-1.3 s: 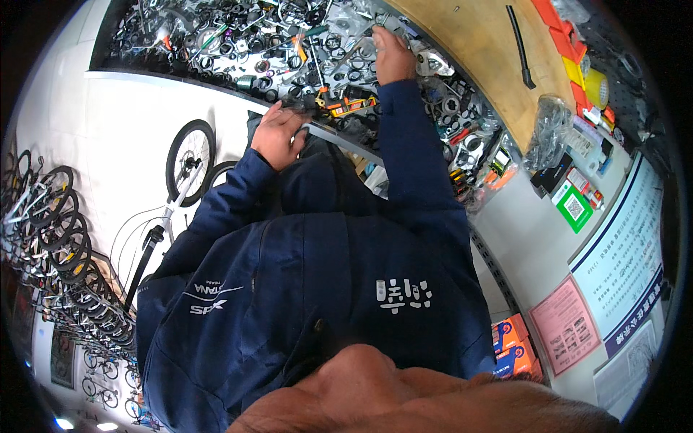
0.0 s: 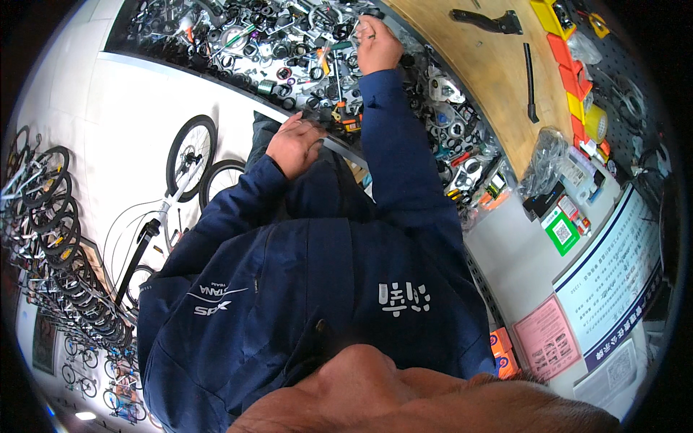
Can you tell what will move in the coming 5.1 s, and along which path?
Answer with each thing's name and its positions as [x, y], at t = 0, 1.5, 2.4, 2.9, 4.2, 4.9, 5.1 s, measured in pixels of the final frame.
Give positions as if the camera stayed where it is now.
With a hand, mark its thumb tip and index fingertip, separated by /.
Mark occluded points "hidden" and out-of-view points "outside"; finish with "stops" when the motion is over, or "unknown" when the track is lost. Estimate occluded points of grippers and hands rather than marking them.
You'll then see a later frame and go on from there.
wide metal drawer of bicycle parts: [314, 70] [314, 70] [314, 70] [314, 70] [280, 49] [270, 42] [265, 41]
long L-shaped hex key: [355, 28] [367, 59] [350, 48] [319, 34] [296, 21] [300, 18] [277, 20]
left hand: [317, 145]/[325, 134] [318, 145]/[327, 134] [321, 144]/[327, 134] [310, 142]/[318, 131] [133, 55]/[131, 78] [138, 56]/[135, 77] [140, 55]/[136, 76]
right hand: [365, 26]/[360, 19] [360, 51]/[358, 46] [348, 40]/[347, 36] [310, 28]/[307, 23] [290, 10]/[286, 11] [294, 5]/[293, 5] [266, 11]/[266, 13]

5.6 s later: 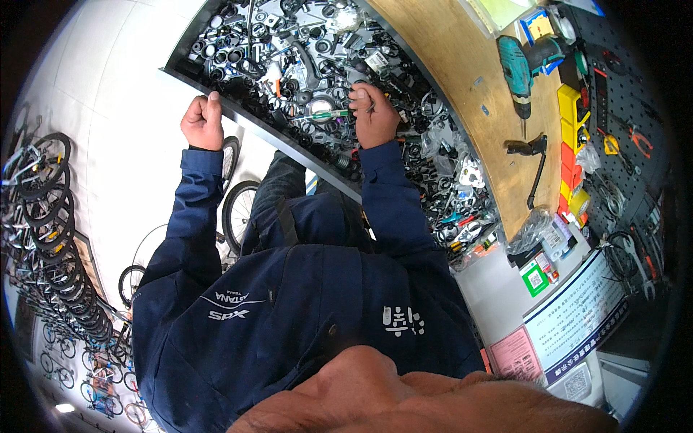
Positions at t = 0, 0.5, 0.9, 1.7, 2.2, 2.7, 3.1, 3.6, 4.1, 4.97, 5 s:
long L-shaped hex key: [367, 103] [371, 101] [385, 91] [372, 73] [361, 73] [291, 100] [321, 78] [320, 123] [309, 100] [372, 137] [373, 138]
right hand: [360, 91]/[356, 86] [365, 89]/[360, 83] [380, 80]/[375, 75] [371, 66]/[367, 58] [369, 78]/[365, 70] [291, 95]/[286, 88] [316, 69]/[311, 65] [309, 116]/[305, 115] [302, 93]/[295, 87] [366, 128]/[362, 130] [368, 129]/[364, 131]

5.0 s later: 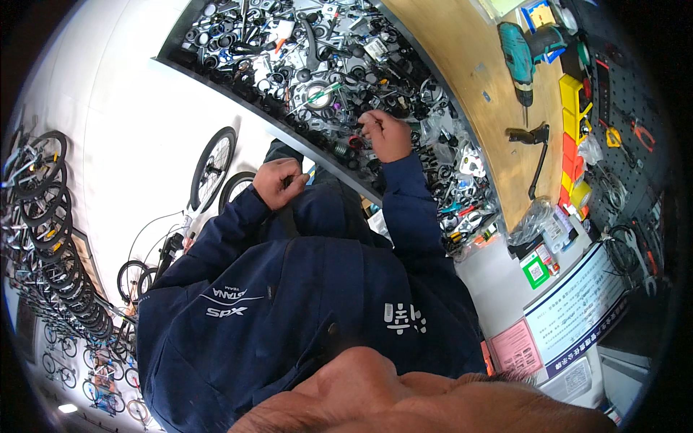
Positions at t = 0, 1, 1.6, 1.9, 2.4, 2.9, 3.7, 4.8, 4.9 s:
long L-shaped hex key: [371, 124] [459, 171] [481, 196] hidden hidden hidden [450, 143] hidden hidden
small silver metal pin: [486, 96] [486, 96] [486, 96] [486, 96] [477, 80] [355, 168] [317, 124] [360, 169] [364, 171]
left hand: [306, 178]/[293, 183] [341, 192]/[329, 196] [353, 188]/[348, 185] [354, 187]/[352, 180] [336, 190]/[333, 184] [344, 167]/[344, 159] [313, 116]/[312, 109] [352, 161]/[352, 152] [357, 164]/[356, 154]
right hand: [366, 115]/[362, 117] [456, 176]/[443, 179] [485, 200]/[470, 194] [501, 163]/[499, 158] [468, 71]/[473, 68] [365, 157]/[365, 153] [442, 147]/[435, 141] [524, 156]/[530, 156] [522, 153]/[528, 153]

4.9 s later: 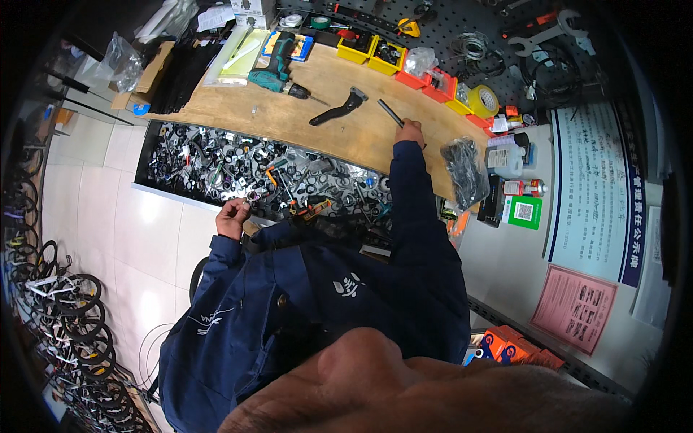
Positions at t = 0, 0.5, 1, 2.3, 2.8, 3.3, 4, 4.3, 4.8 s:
black kickstand leg tube: [401, 122] [315, 169] [279, 195] [288, 194] [374, 136] [397, 132] stops
small silver metal pin: [245, 205] [245, 171] [239, 176] [241, 191] [226, 181] hidden hidden hidden hidden
left hand: [246, 206]/[244, 201] [239, 181]/[238, 169] [236, 181]/[235, 169] [241, 195]/[239, 186] [230, 183]/[229, 181] [216, 185]/[214, 183] [232, 207]/[232, 206] [233, 210]/[234, 209] [239, 214]/[241, 214]
right hand: [397, 126]/[405, 122] [318, 183]/[321, 172] [293, 205]/[293, 196] [295, 197]/[295, 185] [378, 146]/[383, 141] [396, 138]/[401, 136] [401, 131]/[407, 128] [372, 125]/[374, 122] [343, 131]/[348, 128]

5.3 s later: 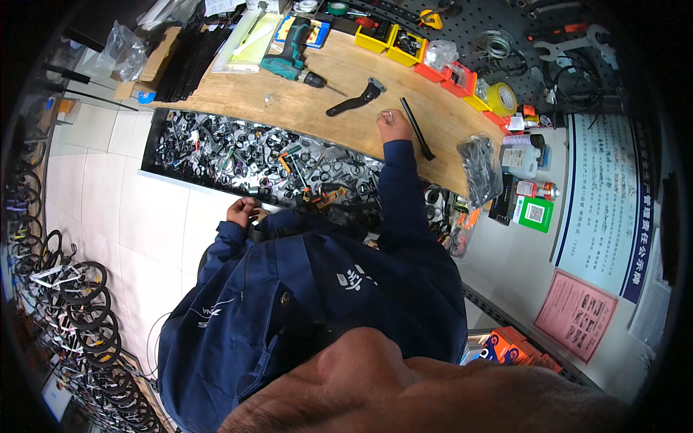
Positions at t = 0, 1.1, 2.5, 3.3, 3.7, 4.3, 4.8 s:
wide metal drawer of bicycle parts: [288, 168] [294, 158] [325, 145] stops
long L-shaped hex key: [388, 116] [381, 129] [378, 136] [377, 134] [362, 112] [363, 114] [356, 115]
small silver clamp block with screw: [267, 100] [267, 100] [261, 102] [303, 90] [339, 96] [347, 107] [344, 110]
left hand: [251, 201]/[253, 201] [266, 195]/[268, 195] [266, 107]/[256, 105] [292, 105]/[295, 105] [324, 116]/[327, 109] [334, 125]/[335, 119] [332, 128]/[334, 123]
right hand: [378, 116]/[383, 115] [369, 125]/[373, 121] [368, 132]/[372, 129] [368, 130]/[370, 127] [351, 119]/[353, 109] [352, 121]/[350, 113] [349, 123]/[345, 117]

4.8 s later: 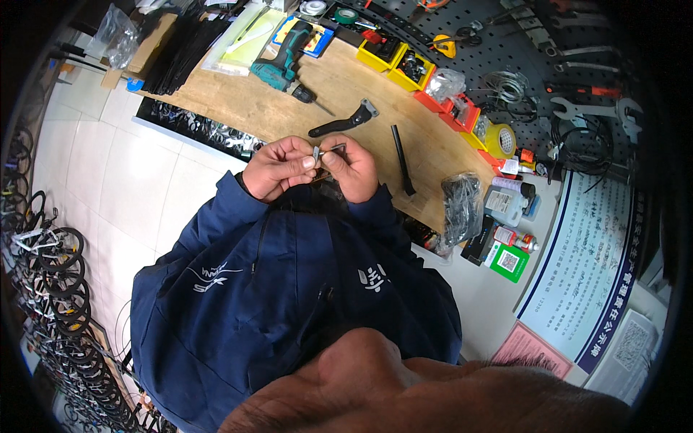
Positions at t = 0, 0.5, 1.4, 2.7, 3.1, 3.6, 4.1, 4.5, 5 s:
long L-shaped hex key: [335, 148] [337, 153] [325, 156] [355, 148] [354, 140] [352, 136] [353, 133] [348, 131] [347, 140]
small silver clamp block with screw: [315, 154] [319, 155] [310, 153] [302, 144] [289, 135] [293, 138] [296, 141] [295, 142] [291, 145]
left hand: [305, 160]/[309, 154] [306, 163]/[309, 153] [298, 162]/[300, 147] [289, 155]/[292, 143] [276, 144]/[286, 137] [281, 150]/[287, 138] [284, 153]/[288, 143] stops
right hand: [325, 156]/[322, 148] [323, 160]/[321, 152] [311, 154]/[316, 144] [386, 126]/[360, 132] [370, 143]/[373, 132] [366, 138]/[368, 127] [368, 136]/[366, 124] [356, 127]/[369, 109] [391, 129]/[380, 118]

